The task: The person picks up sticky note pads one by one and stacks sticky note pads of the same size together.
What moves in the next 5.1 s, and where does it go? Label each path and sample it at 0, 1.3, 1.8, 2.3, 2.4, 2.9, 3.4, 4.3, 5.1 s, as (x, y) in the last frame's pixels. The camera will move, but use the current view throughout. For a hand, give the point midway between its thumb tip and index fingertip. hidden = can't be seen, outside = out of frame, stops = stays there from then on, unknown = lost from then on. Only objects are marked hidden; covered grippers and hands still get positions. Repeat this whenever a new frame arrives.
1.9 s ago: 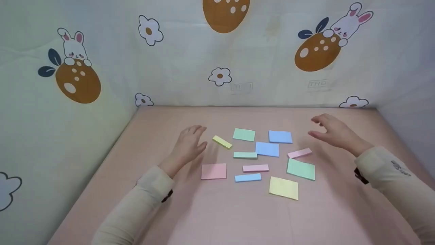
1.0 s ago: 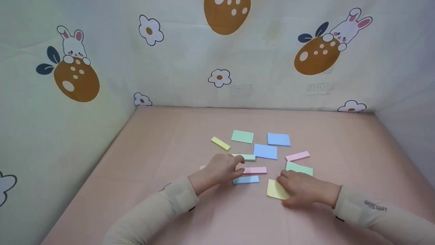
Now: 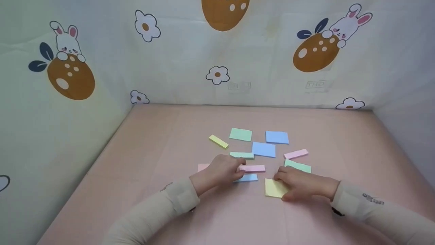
green sticky note pad: (298, 168) (298, 168) (297, 169) (297, 170) (297, 170) (295, 170) (295, 170) (295, 172) (292, 185)
left hand: (243, 169) (255, 178) (268, 193) stops
right hand: (275, 191) (299, 170) (299, 174) (299, 175) (298, 175) (291, 175) (289, 174) (299, 178) (297, 189)

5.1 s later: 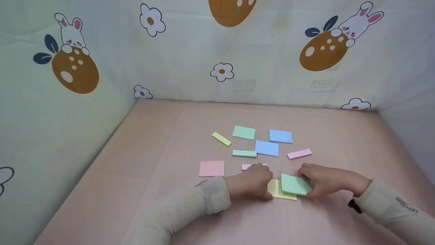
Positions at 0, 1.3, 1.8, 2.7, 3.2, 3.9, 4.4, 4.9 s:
green sticky note pad: (296, 185) (283, 189) stops
right hand: (300, 189) (286, 192) stops

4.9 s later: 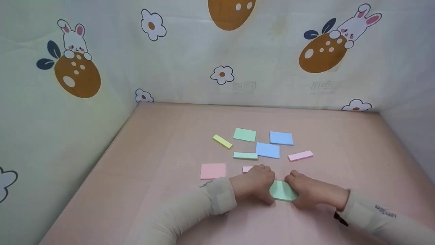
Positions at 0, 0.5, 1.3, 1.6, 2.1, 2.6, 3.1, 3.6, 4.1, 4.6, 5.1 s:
blue sticky note pad: (281, 138) (281, 138) (281, 138) (281, 138) (281, 138) (281, 138) (280, 138) (289, 158) (294, 184) (289, 188) (287, 188)
right hand: (287, 195) (287, 195) (288, 185) (288, 154) (283, 142) (283, 142) (283, 142) (292, 162) (296, 188) (292, 191) (289, 192)

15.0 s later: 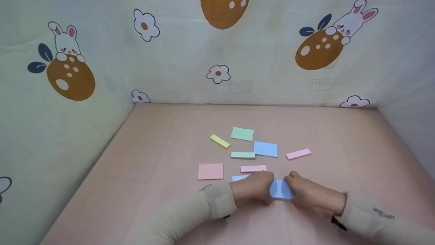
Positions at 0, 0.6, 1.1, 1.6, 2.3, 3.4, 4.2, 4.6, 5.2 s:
blue sticky note pad: (265, 149) (265, 149) (265, 149) (265, 149) (279, 159) (287, 190) stops
right hand: (286, 193) (281, 158) (266, 154) (267, 153) (280, 162) (287, 193) stops

